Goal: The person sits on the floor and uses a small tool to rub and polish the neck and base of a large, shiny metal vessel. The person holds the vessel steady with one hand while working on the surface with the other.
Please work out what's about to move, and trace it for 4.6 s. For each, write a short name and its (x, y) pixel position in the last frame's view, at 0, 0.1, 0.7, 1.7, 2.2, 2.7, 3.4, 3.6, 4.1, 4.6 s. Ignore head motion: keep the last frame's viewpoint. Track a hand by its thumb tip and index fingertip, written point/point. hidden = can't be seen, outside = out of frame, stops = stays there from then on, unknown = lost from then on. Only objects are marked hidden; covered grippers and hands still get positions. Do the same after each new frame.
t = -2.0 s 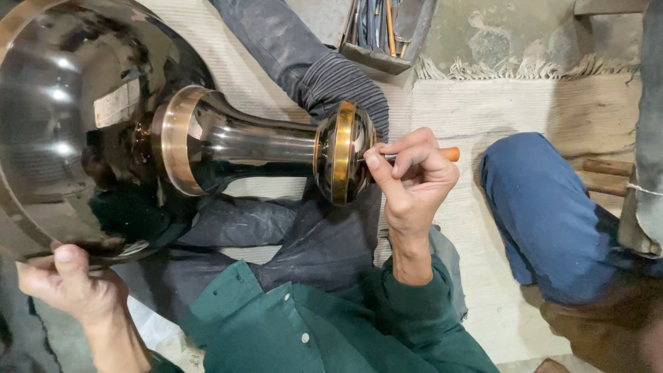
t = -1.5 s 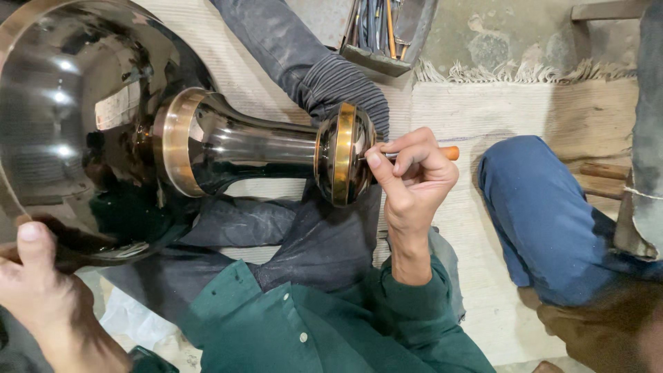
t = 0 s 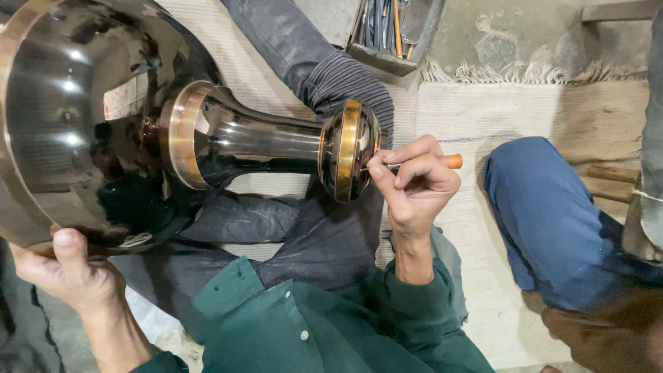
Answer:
large shiny dark metal vessel with gold bands: (147, 130) (145, 126) (132, 122) (186, 137) (180, 146) (181, 134) (205, 124) (218, 120) (262, 116) (258, 126)
small metal tool with orange handle: (414, 164) (417, 161) (432, 169) (400, 239) (401, 242) (389, 264) (428, 235) (448, 233) (475, 222) (474, 223)
left hand: (70, 240)/(52, 212) (66, 239)/(51, 213) (45, 222)/(5, 186) (32, 202)/(47, 185) (20, 194)/(41, 196) (28, 177)/(43, 169) (52, 129)/(65, 134) (81, 127)/(90, 130) (162, 132)/(142, 133) (144, 177)/(109, 154)
right hand: (374, 166)/(398, 185) (374, 163)/(399, 183) (413, 156)/(406, 158) (362, 259)/(366, 254) (362, 256)/(360, 252) (344, 285)/(340, 275) (399, 236)/(396, 241) (427, 223)/(417, 227) (471, 195)/(455, 195) (469, 198)/(452, 195)

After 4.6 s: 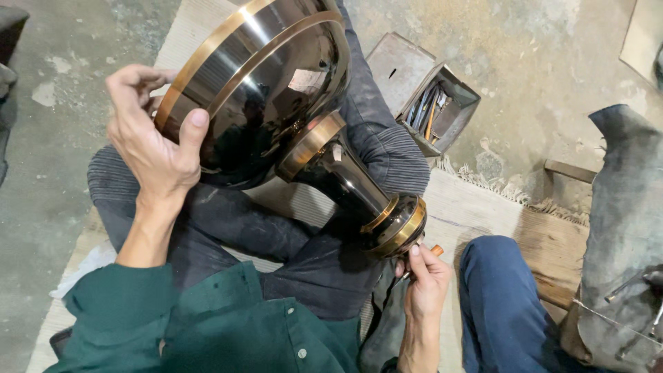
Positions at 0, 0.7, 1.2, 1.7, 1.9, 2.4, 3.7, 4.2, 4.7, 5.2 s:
large shiny dark metal vessel with gold bands: (290, 122) (296, 126) (299, 117) (293, 112) (298, 115) (297, 111) (281, 104) (283, 116) (296, 115) (244, 101)
small metal tool with orange handle: (414, 267) (396, 299) (397, 297) (391, 290) (402, 290) (405, 281) (426, 105) (404, 96) (414, 128) (379, 65)
left hand: (202, 114)/(158, 83) (193, 84)/(139, 38) (340, 204)/(340, 144) (244, 127)/(167, 71) (215, 116)/(164, 76) (201, 103)/(162, 63) (269, 210)/(275, 194) (233, 210)/(247, 202) (181, 119)/(191, 123) (122, 176)/(111, 158)
right hand: (416, 246)/(403, 241) (396, 278)/(383, 281) (397, 276)/(382, 274) (393, 271)/(378, 276) (409, 271)/(393, 269) (411, 259)/(394, 264) (389, 102)/(408, 63) (372, 106)/(379, 98) (370, 131)/(391, 140) (334, 71)/(352, 76)

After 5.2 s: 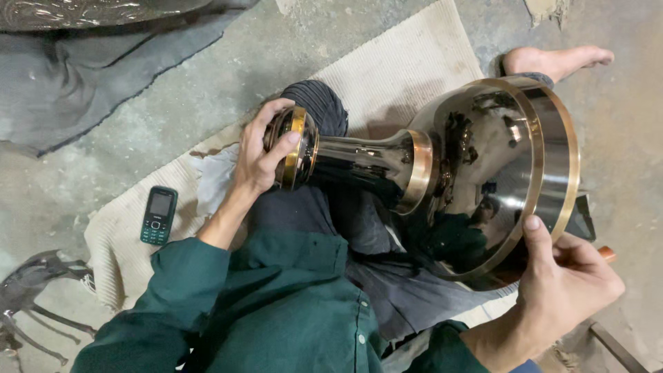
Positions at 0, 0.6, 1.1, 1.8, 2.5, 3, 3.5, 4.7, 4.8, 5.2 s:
large shiny dark metal vessel with gold bands: (451, 178) (458, 169) (457, 156) (454, 154) (451, 154) stops
small metal tool with orange handle: (582, 259) (393, 166) (367, 139) (370, 141) (366, 142) (361, 141) (361, 144) (355, 149) stops
left hand: (296, 137)/(291, 106) (312, 143)/(309, 107) (308, 130)/(302, 101) (314, 132)/(305, 98) (308, 126)/(303, 100) (307, 122)/(302, 100) (306, 121)/(301, 99) (300, 112)/(302, 111) stops
right hand: (535, 222)/(543, 235) (369, 162)/(387, 124) (338, 143)/(347, 117) (336, 142)/(340, 138) (334, 144)/(336, 140) (331, 144)/(334, 141) (330, 146)/(332, 144) (326, 149)/(327, 149) stops

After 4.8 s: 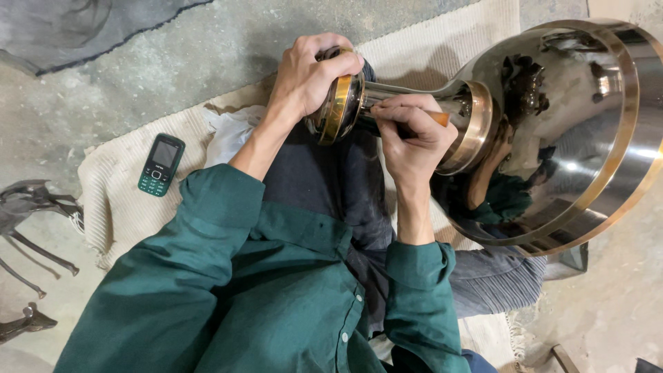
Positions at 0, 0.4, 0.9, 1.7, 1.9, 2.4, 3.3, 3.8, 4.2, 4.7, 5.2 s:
large shiny dark metal vessel with gold bands: (510, 135) (510, 133) (509, 131) (511, 129) (511, 129) (524, 125) (537, 118) (533, 117) stops
small metal tool with orange handle: (410, 115) (408, 116) (406, 115) (405, 118) (403, 121) (608, 283) (545, 136) (438, 79) stops
left hand: (354, 63)/(351, 62) (354, 60)/(352, 62) (354, 56)/(352, 61) (353, 54)/(352, 60) (354, 53)/(353, 57) (355, 62)/(357, 20) (374, 55)/(360, 17) (382, 49)/(368, 10) (381, 47)/(366, 11) stops
right hand: (375, 107)/(380, 108) (374, 108)/(379, 110) (372, 109)/(379, 112) (373, 112)/(377, 118) (372, 113)/(376, 119) (605, 238)/(610, 241) (496, 128)/(547, 94) (405, 73)/(416, 64) (401, 70)/(407, 66) stops

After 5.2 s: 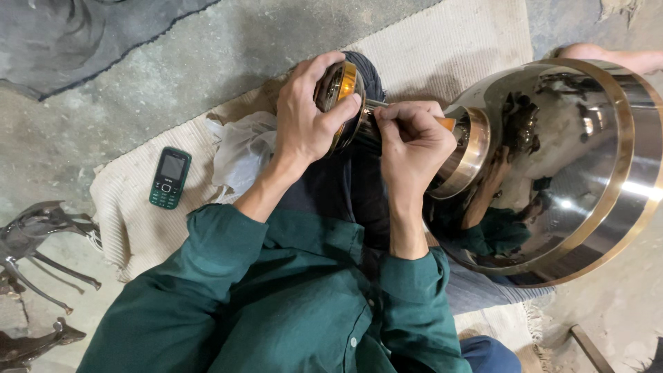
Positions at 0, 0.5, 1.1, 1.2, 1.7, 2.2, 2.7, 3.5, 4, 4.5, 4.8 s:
large shiny dark metal vessel with gold bands: (508, 162) (506, 162) (505, 163) (504, 165) (502, 165) (501, 165) (496, 166) stops
small metal tool with orange handle: (414, 119) (411, 123) (410, 125) (409, 127) (409, 129) (407, 130) (403, 134) (401, 138) (398, 144) stops
left hand: (355, 97)/(339, 56) (354, 95)/(338, 57) (352, 95)/(340, 58) (352, 95)/(340, 58) (351, 91)/(340, 60) (349, 88)/(339, 53) (345, 88)/(342, 62) (346, 83)/(342, 71) (344, 81)/(339, 79) (346, 75)/(336, 76) (345, 76)/(332, 80)
right hand: (378, 111)/(383, 113) (376, 113)/(381, 117) (374, 119)/(377, 122) (373, 119)/(377, 122) (373, 121)/(377, 124) (371, 119)/(375, 125) (366, 124)/(372, 133) (364, 126)/(368, 134) (360, 133)/(365, 143) (357, 134)/(363, 146) (359, 135)/(364, 148)

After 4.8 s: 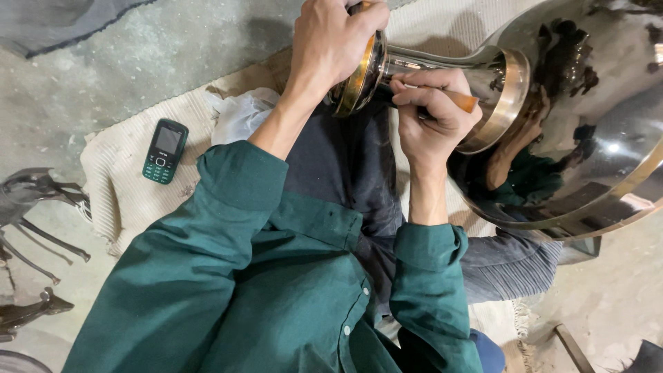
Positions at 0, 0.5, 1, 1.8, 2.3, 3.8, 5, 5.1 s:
large shiny dark metal vessel with gold bands: (542, 110) (543, 109) (548, 109) (549, 110) (558, 86) (559, 84) (555, 87) (554, 88)
small metal tool with orange handle: (433, 92) (431, 94) (433, 93) (602, 252) (621, 132) (450, 46) (445, 56) (445, 56)
left hand: (380, 13)/(363, 22) (378, 13)/(367, 22) (378, 15)/(375, 16) (382, 43)/outside (379, 23)/outside (385, 19)/outside stops
right hand: (393, 80)/(399, 94) (391, 83)/(394, 97) (396, 81)/(398, 92) (606, 226)/(569, 257) (565, 118)/(618, 99) (409, 44)/(414, 40) (406, 48)/(413, 54) (407, 47)/(413, 52)

